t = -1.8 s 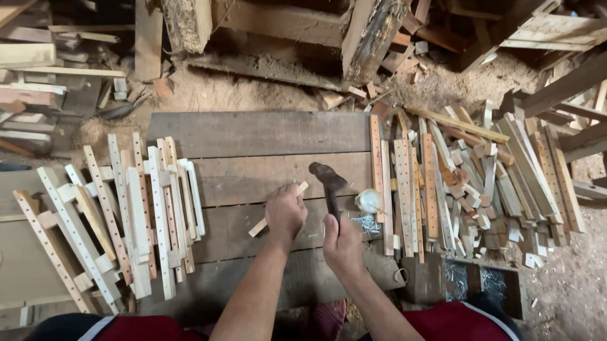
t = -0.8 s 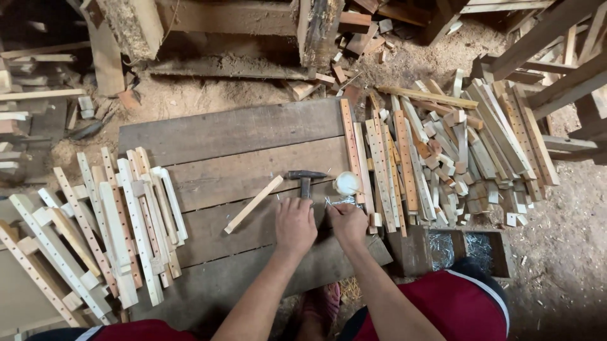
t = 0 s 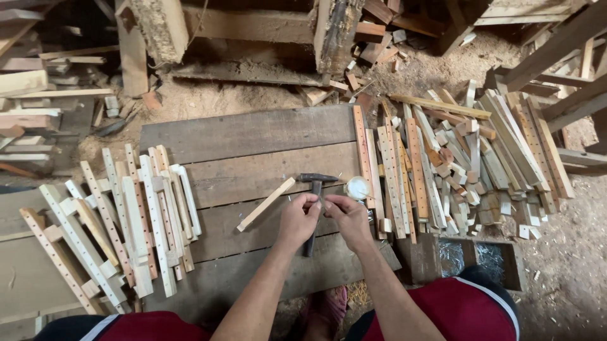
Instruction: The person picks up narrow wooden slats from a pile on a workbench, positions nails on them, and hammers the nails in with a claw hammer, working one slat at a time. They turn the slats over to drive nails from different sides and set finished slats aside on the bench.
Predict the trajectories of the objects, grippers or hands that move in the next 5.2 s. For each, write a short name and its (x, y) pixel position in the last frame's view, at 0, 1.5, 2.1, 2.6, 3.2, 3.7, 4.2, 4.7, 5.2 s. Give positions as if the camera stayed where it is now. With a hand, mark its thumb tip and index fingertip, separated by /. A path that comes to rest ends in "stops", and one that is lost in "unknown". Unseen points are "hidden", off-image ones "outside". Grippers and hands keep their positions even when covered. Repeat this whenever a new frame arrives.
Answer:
dark-handled hammer: (316, 192) (322, 197) (303, 199) (312, 192) (299, 194) (298, 191) (325, 202) (325, 215) (325, 215)
short wooden slat with end blocks: (266, 204) (266, 206) (262, 208) (265, 205) (266, 207) (265, 207) (273, 196) (296, 220) (307, 222)
left hand: (318, 206)/(318, 201) (282, 190)/(287, 187) (287, 186)/(285, 192) (282, 196)/(283, 181) (284, 198)/(280, 185) (283, 197)/(279, 188) (271, 196)/(274, 200) (297, 203)/(300, 207) (308, 207)/(312, 209)
right hand: (327, 207)/(327, 198) (322, 211)/(319, 228) (308, 217)/(306, 224) (320, 213)/(307, 214) (303, 210)/(312, 224) (304, 208)/(311, 222) (331, 211)/(322, 223) (359, 201)/(365, 206) (368, 195)/(370, 196)

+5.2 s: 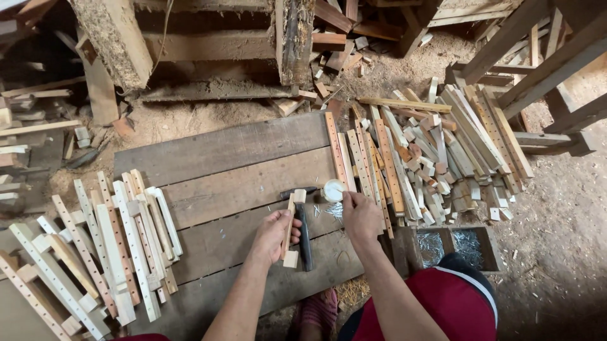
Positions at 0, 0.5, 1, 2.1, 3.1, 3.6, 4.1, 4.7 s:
short wooden slat with end blocks: (288, 227) (289, 228) (291, 229) (297, 225) (280, 208) (280, 208) (292, 217) (280, 206)
thin glue applicator stick: (341, 194) (339, 196) (340, 196) (320, 200) (300, 239) (300, 238) (320, 191) (296, 231)
left hand: (288, 212)/(292, 214) (289, 212)/(292, 213) (291, 213)/(295, 214) (292, 211)/(301, 212) (272, 198)/(282, 196) (272, 197)/(282, 194) (288, 204)/(296, 204) (274, 195)/(284, 193)
right hand: (344, 195)/(347, 195) (343, 198)/(345, 202) (346, 198)/(346, 206) (331, 208)/(331, 206) (315, 240)/(314, 235) (318, 240)/(316, 234) (333, 201)/(334, 199) (315, 236)/(313, 228)

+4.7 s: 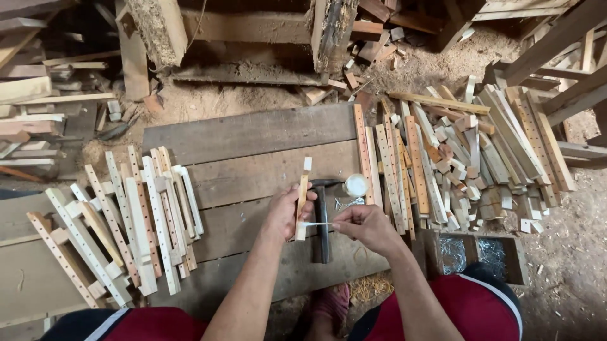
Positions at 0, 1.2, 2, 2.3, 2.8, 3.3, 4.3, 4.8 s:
short wooden slat with end blocks: (303, 197) (323, 210) (343, 212) (329, 201) (322, 200) (347, 195) (332, 196) (311, 184)
long orange slat with drilled holes: (416, 166) (416, 166) (425, 170) (375, 158) (308, 188) (294, 185) (327, 209) (300, 187)
thin glue applicator stick: (318, 224) (362, 196) hidden hidden hidden hidden hidden hidden
left hand: (298, 185)/(307, 185) (320, 195)/(329, 195) (339, 197)/(348, 197) (323, 185)/(323, 180) (316, 194)/(322, 196) (298, 186)/(296, 181) (328, 193)/(319, 189) (313, 177)/(299, 180)
right hand: (336, 230)/(335, 222) (369, 205)/(372, 203) (423, 200)/(421, 201) (386, 200)/(382, 203) (321, 217)/(324, 212) (353, 201)/(346, 193) (344, 200)/(337, 196) (333, 232)/(339, 192)

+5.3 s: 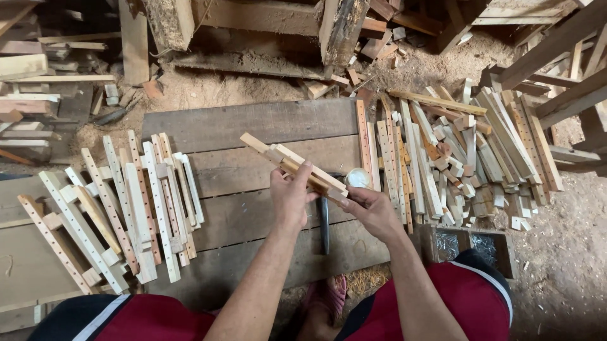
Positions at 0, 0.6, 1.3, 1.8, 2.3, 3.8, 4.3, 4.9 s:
short wooden slat with end blocks: (309, 170) (314, 172) (314, 170) (314, 169) (315, 169) (344, 193) (341, 192) (338, 192)
long orange slat with drilled holes: (300, 176) (303, 180) (303, 177) (304, 175) (305, 175) (333, 194) stops
left hand: (311, 162)/(290, 166) (315, 163)/(292, 169) (315, 161)/(289, 168) (315, 161)/(290, 166) (316, 163)/(292, 166) (317, 168)/(318, 155) (314, 168)/(313, 154) (313, 169)/(312, 155)
right hand: (344, 202)/(347, 188) (352, 199)/(350, 191) (354, 200)/(349, 191) (349, 203)/(351, 191) (352, 203)/(352, 191) (353, 206)/(345, 207) (349, 207)/(344, 210) (345, 208)/(340, 212)

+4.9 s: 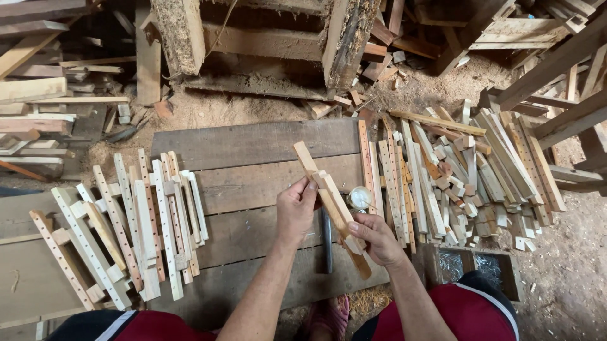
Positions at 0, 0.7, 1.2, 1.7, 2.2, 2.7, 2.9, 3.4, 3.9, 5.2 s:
short wooden slat with end blocks: (340, 208) (336, 200) (312, 187) (312, 187) (309, 185) (309, 186) (309, 186) (326, 202) (322, 213) (279, 211)
long orange slat with drilled holes: (332, 210) (338, 206) (309, 192) (309, 194) (309, 188) (309, 188) (309, 188) (323, 200) (314, 219) (288, 212)
left hand: (317, 185)/(315, 173) (348, 208)/(335, 190) (313, 177)/(298, 175) (315, 175)/(299, 174) (310, 178)/(300, 173) (308, 180)/(300, 173) (308, 180)/(301, 174) (332, 202)/(319, 186) (300, 191)/(305, 182) (296, 205)/(291, 200)
right hand: (347, 223)/(343, 228) (345, 225)/(344, 219) (353, 228)/(340, 217) (343, 225)/(341, 225) (340, 227)/(346, 203) (336, 221)/(341, 211) (336, 221)/(341, 212) (334, 227)/(329, 225) (331, 237)/(318, 236) (314, 214)/(315, 221)

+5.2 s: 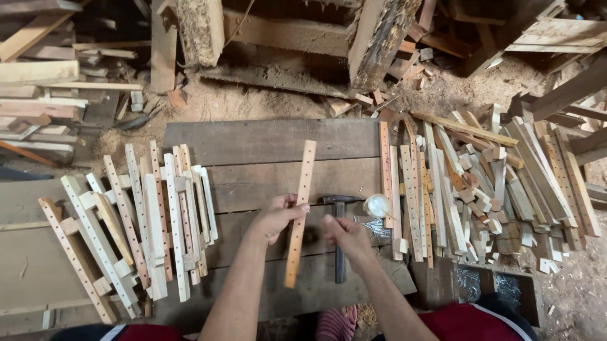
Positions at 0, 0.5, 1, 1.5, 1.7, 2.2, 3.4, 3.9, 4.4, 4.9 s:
dark-handled hammer: (340, 213) (340, 213) (340, 213) (340, 213) (340, 213) (340, 213) (340, 213) (346, 205) (333, 186) (327, 187)
short wooden slat with end blocks: (291, 213) (302, 194) hidden hidden hidden hidden hidden hidden hidden hidden
left hand: (308, 208)/(303, 201) (310, 207)/(297, 205) (301, 192)/(294, 187) (301, 195)/(301, 180) (302, 195)/(302, 179) (301, 193)/(300, 179) (304, 182)/(305, 180) stops
right hand: (328, 218)/(328, 224) (315, 201)/(319, 201) (308, 195)/(310, 195) (334, 203)/(336, 203) (358, 223)/(361, 221) (353, 223)/(353, 222) (330, 232)/(348, 225) (338, 216)/(336, 226) (335, 212)/(332, 192) (330, 213)/(328, 194)

